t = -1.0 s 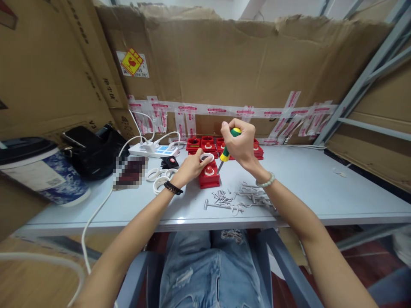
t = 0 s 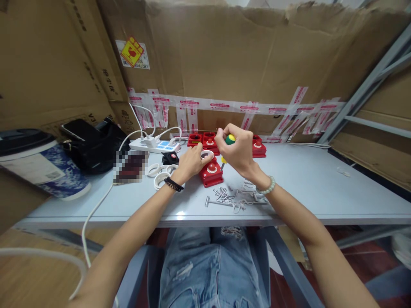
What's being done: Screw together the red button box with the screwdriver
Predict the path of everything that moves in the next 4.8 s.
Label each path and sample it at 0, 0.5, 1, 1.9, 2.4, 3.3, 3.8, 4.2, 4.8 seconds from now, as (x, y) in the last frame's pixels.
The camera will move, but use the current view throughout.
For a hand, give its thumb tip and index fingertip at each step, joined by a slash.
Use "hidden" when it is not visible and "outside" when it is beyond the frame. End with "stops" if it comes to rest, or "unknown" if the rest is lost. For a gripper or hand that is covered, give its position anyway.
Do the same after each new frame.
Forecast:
right hand: (220, 129)/(225, 142) (214, 134)/(218, 134) (214, 137)/(218, 136) (224, 137)/(216, 131) (225, 140)/(213, 120) (219, 140)/(222, 136) (226, 136)/(221, 130) (226, 143)/(221, 128) (224, 141)/(222, 129)

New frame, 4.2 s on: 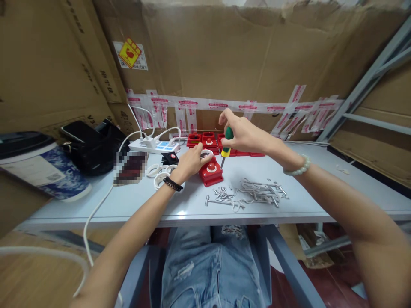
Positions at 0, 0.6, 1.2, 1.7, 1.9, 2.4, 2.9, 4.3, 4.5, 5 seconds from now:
green and yellow screwdriver: (226, 150) (224, 149) (234, 141) (242, 142) (242, 143) (236, 142) (223, 149) (223, 152) stops
left hand: (212, 155)/(203, 154) (212, 154)/(203, 154) (218, 157)/(214, 149) (222, 168)/(219, 168) (224, 164)/(218, 164) (204, 175)/(213, 154) (206, 166)/(200, 159) (212, 175)/(210, 155) stops
right hand: (225, 142)/(219, 127) (222, 140)/(220, 129) (233, 131)/(230, 107) (241, 134)/(238, 110) (241, 133)/(239, 108) (236, 133)/(233, 108) (222, 140)/(219, 121) (217, 137)/(223, 135) (217, 143)/(216, 134) (220, 140)/(221, 142)

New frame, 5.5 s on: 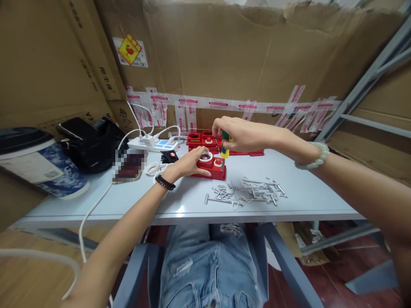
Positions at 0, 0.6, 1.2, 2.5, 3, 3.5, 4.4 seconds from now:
green and yellow screwdriver: (225, 151) (229, 150) (226, 150) (229, 149) (227, 149) (249, 170) (252, 187)
right hand: (224, 143)/(217, 140) (223, 135)/(226, 130) (222, 142)/(219, 136) (227, 138)/(221, 126) (227, 144)/(218, 127) (219, 160)/(229, 161) (222, 183)/(230, 180)

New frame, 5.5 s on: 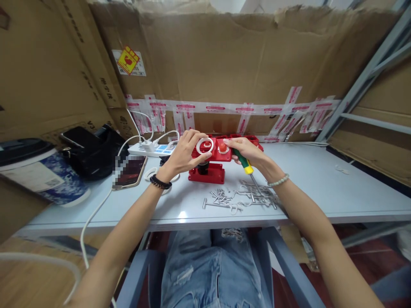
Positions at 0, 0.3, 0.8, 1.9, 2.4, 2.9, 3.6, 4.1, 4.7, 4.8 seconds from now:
green and yellow screwdriver: (247, 168) (249, 167) (250, 169) (239, 146) (236, 149) (233, 152) (234, 151) (236, 148) (232, 151) (232, 151)
red button box lid: (215, 151) (218, 148) (218, 147) (217, 134) (215, 138) (211, 140) (213, 138) (216, 137) (213, 141) (213, 142)
white plastic ring: (205, 146) (208, 145) (207, 144) (206, 136) (206, 141) (203, 145) (203, 143) (170, 153) (183, 171) (181, 166)
left hand: (211, 153)/(209, 139) (214, 153)/(210, 140) (213, 150)/(209, 139) (215, 151)/(202, 130) (203, 141)/(199, 138) (197, 136)/(197, 139) (209, 148)/(197, 135) (170, 154)/(170, 151) (182, 176)/(181, 174) (180, 174)/(180, 173)

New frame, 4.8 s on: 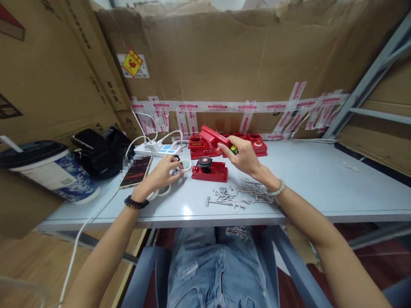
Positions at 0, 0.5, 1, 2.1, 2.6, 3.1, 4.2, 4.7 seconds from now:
white plastic ring: (184, 165) (174, 174) stops
black square plate with red center: (205, 161) (205, 161) (205, 161) (186, 161) (187, 163) (187, 161) (171, 151) hidden
left hand: (184, 173)/(183, 172) (167, 197)/(164, 179) (183, 174)/(180, 164) (194, 162)/(194, 161) (182, 157)/(183, 148) (191, 166)/(193, 159) (182, 156)/(179, 148) (191, 163)/(194, 156)

